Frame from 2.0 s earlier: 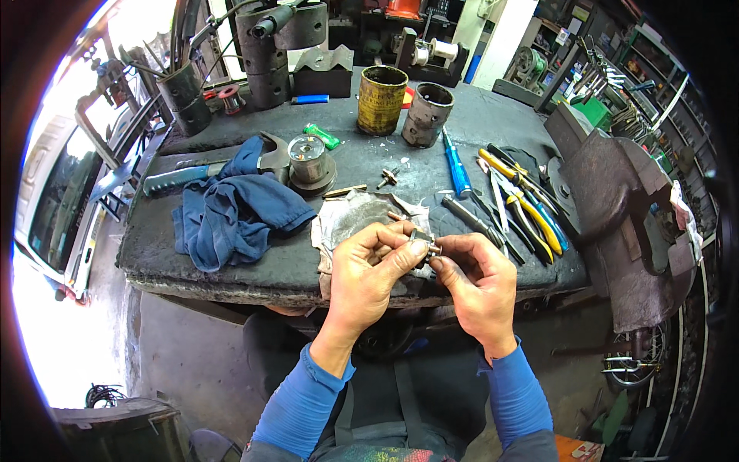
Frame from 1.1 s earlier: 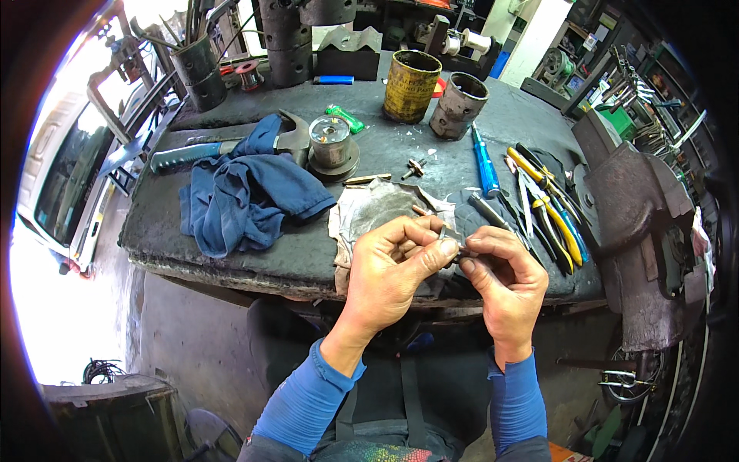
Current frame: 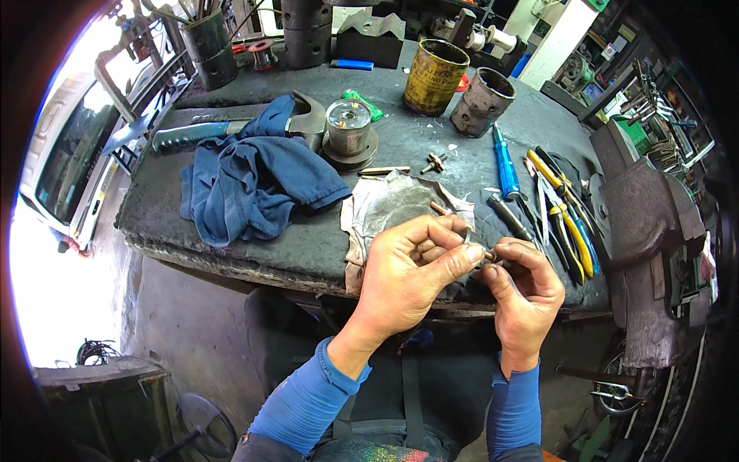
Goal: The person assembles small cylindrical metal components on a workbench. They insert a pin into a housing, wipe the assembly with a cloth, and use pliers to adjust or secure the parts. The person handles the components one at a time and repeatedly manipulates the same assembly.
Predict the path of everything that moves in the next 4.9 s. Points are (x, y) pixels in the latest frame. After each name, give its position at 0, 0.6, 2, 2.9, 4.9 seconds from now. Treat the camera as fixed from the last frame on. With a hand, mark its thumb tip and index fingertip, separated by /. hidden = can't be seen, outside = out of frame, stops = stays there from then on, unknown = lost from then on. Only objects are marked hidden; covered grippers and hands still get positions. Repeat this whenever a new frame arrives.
black cylindrical housing with copper studs: (476, 253) (480, 254) (481, 255) (478, 255) (461, 251)
left hand: (470, 255)/(465, 247) (477, 258)/(468, 247) (478, 263)/(469, 252) (474, 262)/(465, 255) (451, 251)/(448, 246)

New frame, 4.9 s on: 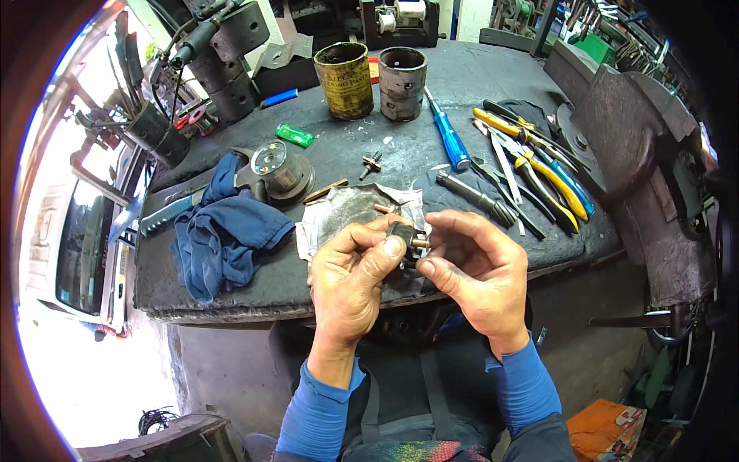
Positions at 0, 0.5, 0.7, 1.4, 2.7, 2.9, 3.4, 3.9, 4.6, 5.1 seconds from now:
black cylindrical housing with copper studs: (405, 243) (405, 241) (408, 242) (413, 242) (426, 237) (425, 237) (422, 237) (425, 237) (413, 237) (412, 236)
left hand: (394, 247)/(390, 242) (396, 244)/(392, 240) (399, 247)/(393, 241) (403, 248)/(396, 241) (418, 252)/(407, 241) (420, 254)/(409, 243) (419, 253)/(408, 242) (423, 256)/(411, 246) (410, 247)/(403, 240) (408, 248)/(398, 240)
right hand: (423, 263)/(427, 231) (424, 261)/(427, 229) (427, 259)/(429, 229) (431, 255)/(436, 226) (444, 254)/(448, 224) (446, 255)/(449, 227) (446, 248)/(445, 234) (449, 239)/(445, 244) (451, 215)/(444, 245) (432, 236)/(441, 239)

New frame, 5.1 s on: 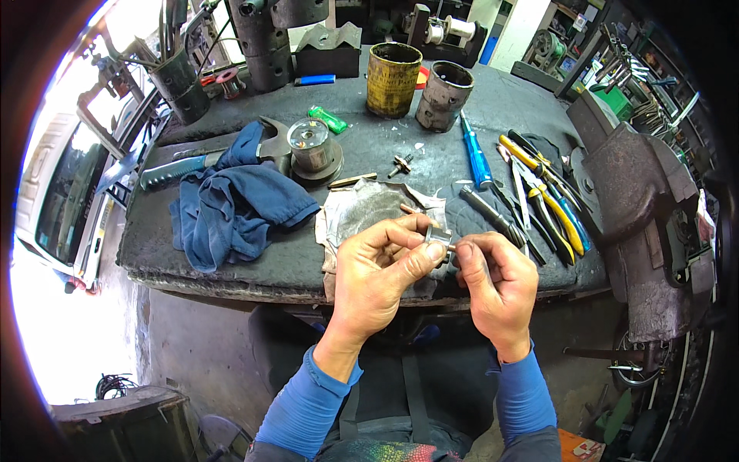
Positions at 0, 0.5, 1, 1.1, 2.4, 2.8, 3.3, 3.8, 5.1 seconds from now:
black cylindrical housing with copper studs: (438, 244) (433, 243) (432, 242) (432, 241) (409, 221) (390, 202) (403, 228) (396, 232) (435, 211)
yellow and black combination pliers: (547, 211) (547, 211) (547, 211) (547, 211) (547, 211) (547, 211) (547, 211) (531, 192) hidden
left hand: (433, 254)/(425, 245) (425, 245)/(420, 238) (426, 245)/(420, 240) (423, 241)/(417, 238) (381, 204)/(400, 199) (355, 187)/(381, 180) (373, 215)/(391, 202) (371, 212)/(393, 204) (420, 177)/(428, 201)
right hand: (456, 247)/(461, 251) (452, 259)/(465, 235) (451, 253)/(463, 237) (454, 249)/(464, 237) outside outside (482, 419)/(491, 400) (534, 219)/(545, 212) unknown

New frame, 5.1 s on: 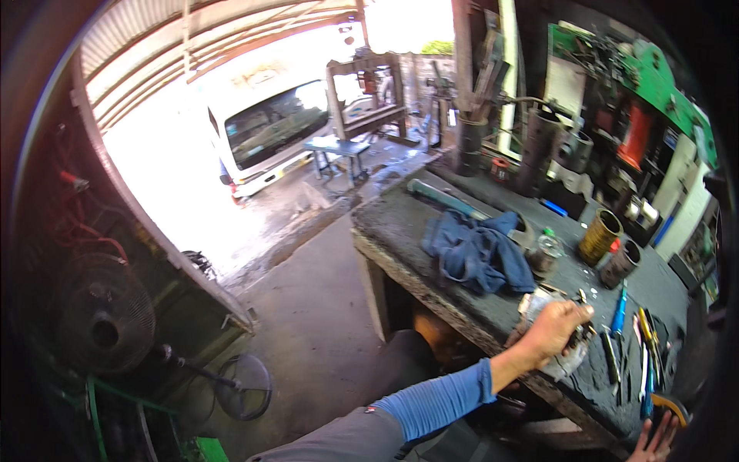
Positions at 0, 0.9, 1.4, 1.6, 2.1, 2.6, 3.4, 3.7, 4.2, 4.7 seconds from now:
black cylindrical housing with copper studs: (581, 331) (571, 323) (567, 337) (569, 341) (570, 340) (573, 340) (575, 350) (574, 352) (572, 343) (570, 344)
yellow and black combination pliers: hidden (620, 399) (590, 395) (591, 390) (589, 387) (588, 386) (583, 397) (582, 407) (586, 409) (590, 391)
left hand: (585, 306)/(580, 325) (573, 303)/(569, 318) (574, 322)/(565, 329) (576, 328)/(566, 333) (578, 331)/(568, 333) (580, 333)/(569, 335) (578, 347)/(571, 345) (576, 354)/(571, 351) (579, 333)/(566, 337) (580, 330)/(569, 334)

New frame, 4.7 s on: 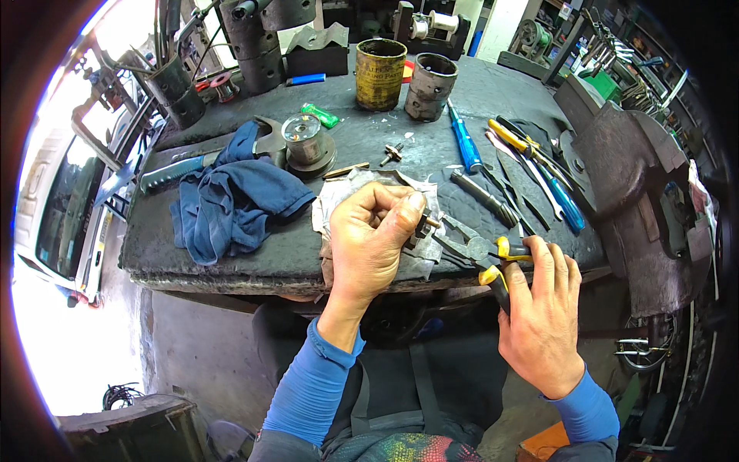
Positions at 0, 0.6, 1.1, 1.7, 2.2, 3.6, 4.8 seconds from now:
black cylindrical housing with copper studs: (417, 225) (426, 221) (428, 229) (424, 236) stops
yellow and black combination pliers: (492, 259) (496, 259) (491, 272) (486, 294) (480, 315) (477, 309) (477, 301)
left hand: (419, 200)/(407, 213) (429, 202)/(413, 216) (433, 213)/(415, 226) (430, 228)/(411, 236) (428, 226)/(408, 236) (429, 233)/(409, 242) (433, 225)/(410, 234)
right hand: (511, 302)/(515, 264) (512, 301)/(516, 266) (499, 320)/(507, 284) (492, 348)/(494, 326) (496, 368)/(476, 350) (493, 359)/(482, 354) (481, 348)/(480, 335)

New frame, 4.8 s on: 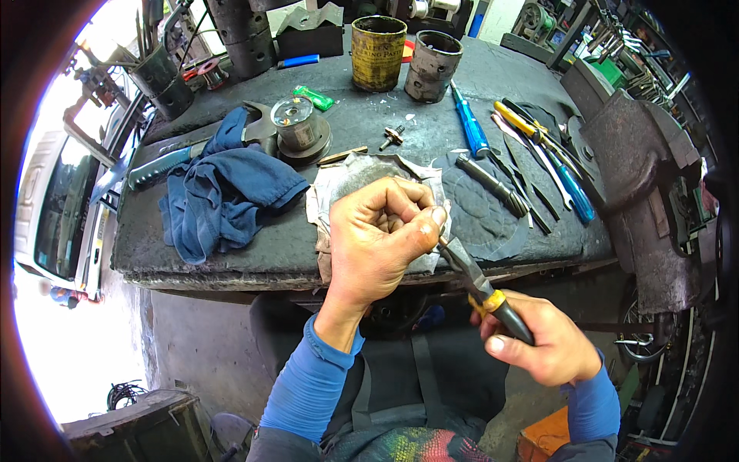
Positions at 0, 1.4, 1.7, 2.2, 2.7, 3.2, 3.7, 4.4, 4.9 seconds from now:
yellow and black combination pliers: (486, 297) (475, 313) (495, 290) (501, 273) (478, 315) (498, 270) (473, 311) (496, 273) (481, 307)
left hand: (441, 216)/(416, 226) (432, 212)/(407, 229) (427, 203)/(404, 223) (442, 205)/(420, 220) (427, 209)/(402, 228) (437, 203)/(417, 216) (433, 213)/(409, 227) (447, 206)/(423, 220) (437, 208)/(411, 226)
right hand: (490, 348)/(488, 333) (516, 352)/(475, 359) (487, 340)/(501, 299) (503, 314)/(520, 281) (484, 366)/(459, 345) (499, 312)/(519, 277) (503, 350)/(461, 356) (490, 316)/(507, 284) (485, 354)/(465, 341)

